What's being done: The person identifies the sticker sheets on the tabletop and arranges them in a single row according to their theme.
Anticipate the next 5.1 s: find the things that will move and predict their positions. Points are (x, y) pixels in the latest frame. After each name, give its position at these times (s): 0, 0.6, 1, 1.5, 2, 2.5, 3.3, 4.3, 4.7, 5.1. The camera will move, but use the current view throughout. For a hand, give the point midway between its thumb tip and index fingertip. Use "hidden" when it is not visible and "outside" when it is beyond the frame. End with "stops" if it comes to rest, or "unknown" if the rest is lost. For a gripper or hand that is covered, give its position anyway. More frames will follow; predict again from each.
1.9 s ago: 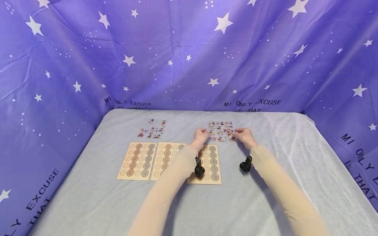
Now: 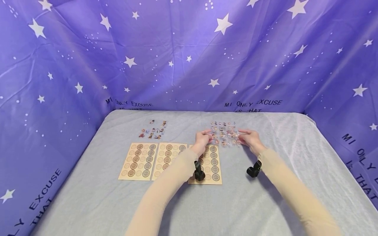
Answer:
clear sheet full of cartoon stickers: (224, 134) (227, 137) (230, 142) (233, 147) (235, 151) (238, 157) (240, 164) stops
left hand: (215, 134) (217, 138) (220, 142) (222, 148) (225, 154) (227, 159) (228, 164) (228, 166) (227, 165) (224, 166)
right hand: (243, 134) (248, 139) (251, 143) (255, 148) (256, 153) (257, 158) (259, 165) stops

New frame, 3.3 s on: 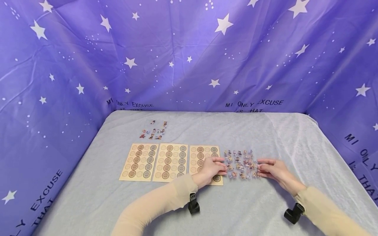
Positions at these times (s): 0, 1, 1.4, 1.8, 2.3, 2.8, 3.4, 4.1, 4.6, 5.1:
left hand: (229, 165) (229, 167) (228, 166) (225, 166) (214, 163) (202, 158) (180, 151) (164, 145) (152, 139) (146, 136)
right hand: (261, 166) (262, 168) (262, 169) (262, 166) (250, 161) (236, 158) (219, 152) (200, 147) (188, 143) (178, 140)

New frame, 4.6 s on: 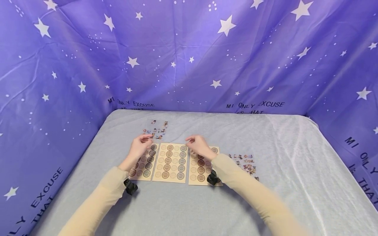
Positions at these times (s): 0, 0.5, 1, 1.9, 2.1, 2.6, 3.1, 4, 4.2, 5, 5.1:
clear sheet with few cartoon stickers: (155, 130) (155, 130) (155, 130) (155, 130) (154, 129) (155, 129) (156, 129) (163, 129) (165, 129) (174, 131) (175, 131)
left hand: (153, 139) (147, 136) (142, 130) (144, 130) (145, 131) (146, 132) (148, 132) (152, 131) (153, 132) (162, 136) (163, 138)
right hand: (188, 143) (178, 140) (170, 134) (166, 134) (166, 134) (166, 135) (169, 134) (176, 132) (179, 133) (190, 136) (192, 136)

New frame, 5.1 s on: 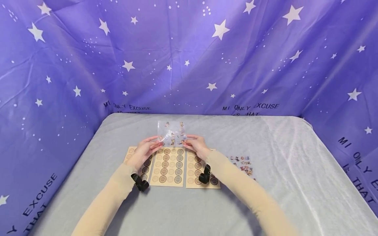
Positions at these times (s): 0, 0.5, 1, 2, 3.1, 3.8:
clear sheet with few cartoon stickers: (171, 134) (180, 135) (192, 136) (228, 143) (258, 150) (271, 158)
left hand: (160, 141) (168, 143) (180, 145) (214, 149) (244, 156) (258, 164)
right hand: (188, 139) (198, 141) (212, 145) (248, 152) (282, 162) (296, 169)

